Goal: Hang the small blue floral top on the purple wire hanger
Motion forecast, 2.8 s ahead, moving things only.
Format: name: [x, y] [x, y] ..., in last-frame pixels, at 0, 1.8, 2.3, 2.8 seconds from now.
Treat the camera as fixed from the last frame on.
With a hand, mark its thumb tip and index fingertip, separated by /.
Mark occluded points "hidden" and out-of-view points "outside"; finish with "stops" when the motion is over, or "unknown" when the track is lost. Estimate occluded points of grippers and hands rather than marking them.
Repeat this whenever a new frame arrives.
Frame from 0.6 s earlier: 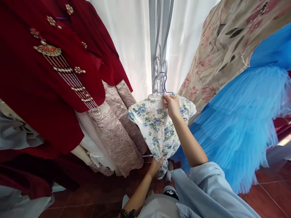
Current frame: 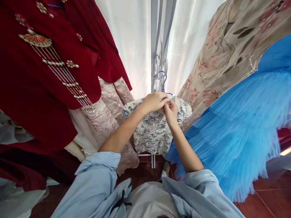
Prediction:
small blue floral top: [155, 127] [150, 178] [166, 176] [160, 152]
purple wire hanger: [165, 91] [159, 104] stops
left hand: [167, 100]/[168, 101] [152, 170]/[154, 167] [136, 157]/[137, 159] [143, 125]/[145, 122]
right hand: [164, 100]/[164, 105] [159, 169]/[161, 170] [185, 174]/[189, 176] [188, 158]/[188, 156]

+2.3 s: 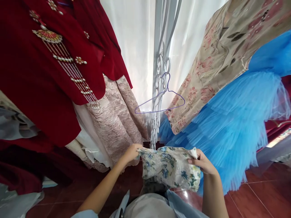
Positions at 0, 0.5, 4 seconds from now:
small blue floral top: [169, 167] [164, 144] [161, 128]
left hand: [139, 152]/[140, 154] [148, 119]/[150, 116] [145, 129]/[151, 132]
right hand: [188, 163]/[191, 165] [189, 150]/[188, 148] [151, 119]/[151, 114]

